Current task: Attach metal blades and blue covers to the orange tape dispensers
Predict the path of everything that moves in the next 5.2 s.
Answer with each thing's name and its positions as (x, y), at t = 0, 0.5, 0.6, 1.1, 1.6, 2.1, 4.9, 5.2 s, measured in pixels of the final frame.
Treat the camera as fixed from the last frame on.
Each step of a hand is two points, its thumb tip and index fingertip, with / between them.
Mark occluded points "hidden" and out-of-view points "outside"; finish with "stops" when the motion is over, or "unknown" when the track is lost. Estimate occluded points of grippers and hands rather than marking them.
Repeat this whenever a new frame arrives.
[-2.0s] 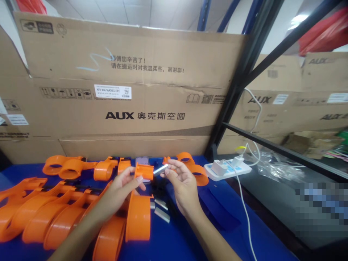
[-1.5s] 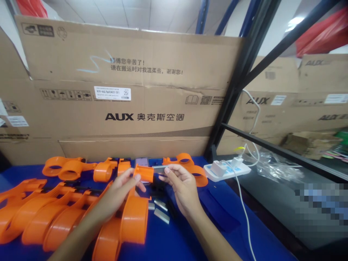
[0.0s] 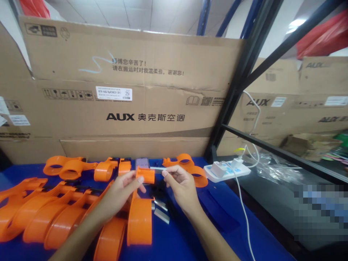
orange tape dispenser: (141, 209) (142, 203) (143, 203) (141, 205) (141, 207) (136, 200) (127, 201) (133, 216)
silver metal blade: (158, 168) (153, 166) (153, 166) (150, 166) (146, 168) (140, 161) hidden hidden
black plastic blade guard: hidden hidden hidden hidden hidden (160, 192) (139, 167) (141, 175)
left hand: (143, 175)/(145, 182) (140, 173)/(140, 176) (141, 174)/(141, 176) (143, 176)/(144, 178) (144, 177)/(144, 180) (138, 170)/(137, 174) (135, 168)/(138, 176) (145, 179)/(144, 176)
right hand: (163, 171)/(165, 173) (166, 169)/(162, 166) (166, 169)/(162, 166) (161, 175)/(157, 169) (157, 178)/(150, 172) (159, 196)/(158, 193) (162, 172)/(161, 168) (158, 177)/(161, 168)

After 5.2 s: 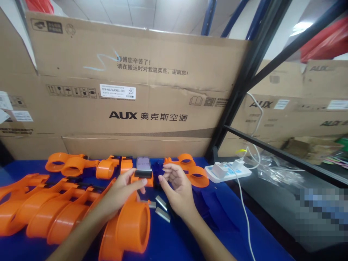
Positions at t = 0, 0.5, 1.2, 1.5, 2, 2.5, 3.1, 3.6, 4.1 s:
orange tape dispenser: (135, 214) (136, 215) (137, 216) (138, 216) (138, 218) (138, 218) (138, 216) (141, 218) (146, 220)
black plastic blade guard: (143, 174) (143, 174) (143, 176) (144, 176) (146, 177) (145, 177) (146, 176) (146, 177) (154, 178)
left hand: (147, 177)/(146, 175) (147, 178)/(147, 175) (149, 180)/(148, 176) (149, 180)/(148, 174) (150, 183)/(148, 178) (150, 182)/(148, 175) (150, 181)/(149, 173) (153, 186)/(153, 175) (156, 192)/(157, 191)
right hand: (160, 176)/(163, 167) (164, 171)/(164, 170) (156, 180)/(158, 169) (155, 181)/(163, 179) (155, 186)/(163, 194) (157, 190)/(159, 193) (157, 189)/(159, 193) (158, 189)/(163, 191) (166, 179)/(161, 169)

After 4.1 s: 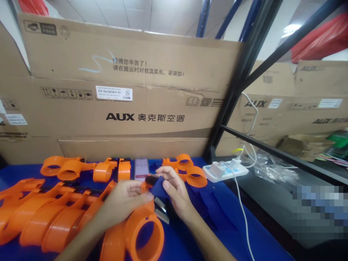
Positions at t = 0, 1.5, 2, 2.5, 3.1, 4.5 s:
orange tape dispenser: (144, 223) (139, 201) (150, 184) (153, 190) (162, 204) (160, 193)
blue plastic side cover: (159, 188) (131, 168) (129, 168) (133, 172) (142, 179) (144, 184)
left hand: (154, 194)/(155, 193) (133, 169)/(134, 174) (131, 168)/(132, 171) (136, 170)/(133, 172) (143, 179)/(146, 177) (149, 183)/(146, 171)
right hand: (163, 180)/(158, 170) (169, 167)/(166, 168) (168, 189)/(168, 183) (174, 180)/(170, 180) (163, 171)/(162, 166) (160, 183)/(159, 167)

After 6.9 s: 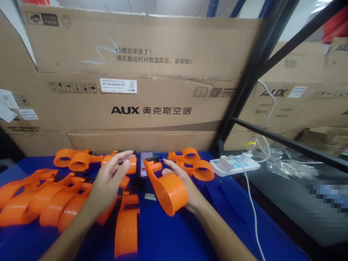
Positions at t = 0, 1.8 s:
orange tape dispenser: (166, 187) (114, 218)
left hand: (128, 161)/(132, 153) (109, 223)/(106, 210)
right hand: (163, 171)/(161, 160) (125, 233)/(133, 196)

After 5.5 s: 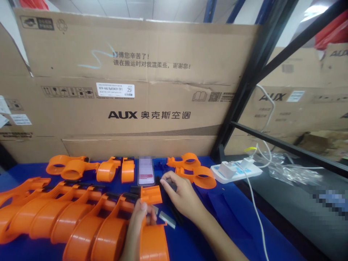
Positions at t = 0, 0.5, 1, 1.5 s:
silver metal blade: hidden (162, 182) (164, 180) (169, 178)
left hand: (147, 198)/(152, 217) (148, 198)/(154, 203) (147, 199)/(148, 210) (147, 199)/(148, 209)
right hand: (163, 179)/(162, 183) (162, 180)/(163, 182) (167, 177)/(164, 167) (168, 175)/(167, 171)

